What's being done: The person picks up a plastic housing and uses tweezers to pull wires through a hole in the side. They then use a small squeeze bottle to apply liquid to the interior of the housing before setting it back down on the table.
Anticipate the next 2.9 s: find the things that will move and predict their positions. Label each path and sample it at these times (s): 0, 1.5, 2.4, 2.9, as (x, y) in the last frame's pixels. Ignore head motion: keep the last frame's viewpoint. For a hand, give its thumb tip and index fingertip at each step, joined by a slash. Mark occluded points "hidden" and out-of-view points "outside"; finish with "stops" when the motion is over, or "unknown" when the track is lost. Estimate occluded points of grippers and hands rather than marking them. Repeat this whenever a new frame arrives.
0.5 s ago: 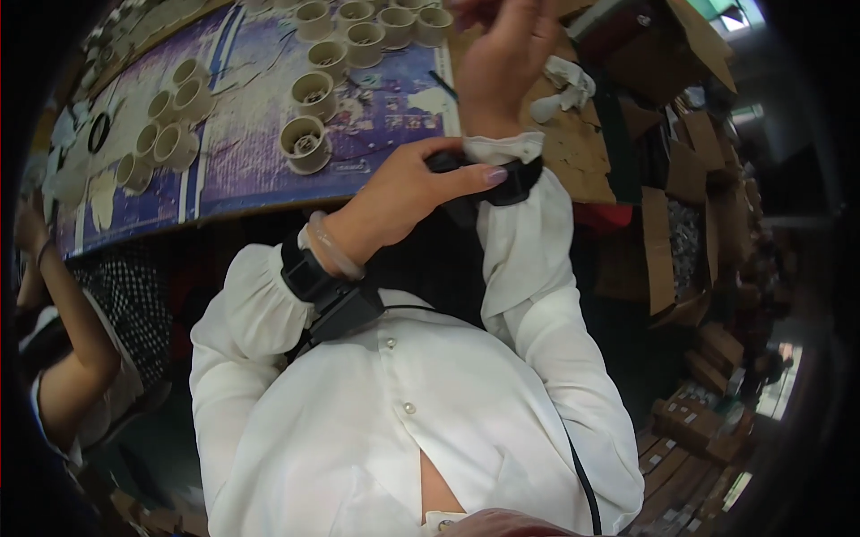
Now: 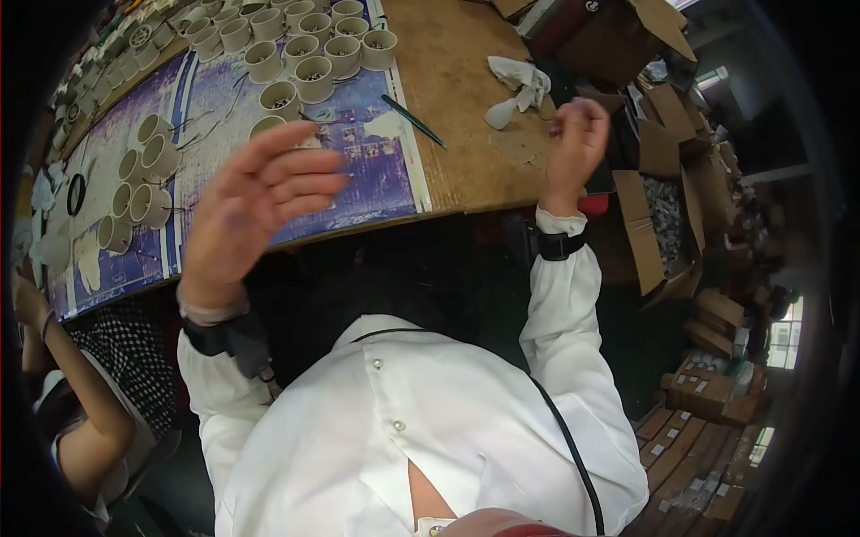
cream cylindrical plastic housing with wires: (269, 129) (225, 181) (239, 177) (243, 179)
small translucent squeeze bottle: (501, 114) (395, 147) (409, 161) (399, 166)
left hand: (236, 191)/(307, 127) (250, 194)/(222, 160) (257, 198)/(230, 151) (260, 201)/(229, 150)
right hand: (575, 104)/(573, 98) (393, 155)/(384, 142) (404, 163)/(405, 147) (393, 175)/(397, 156)

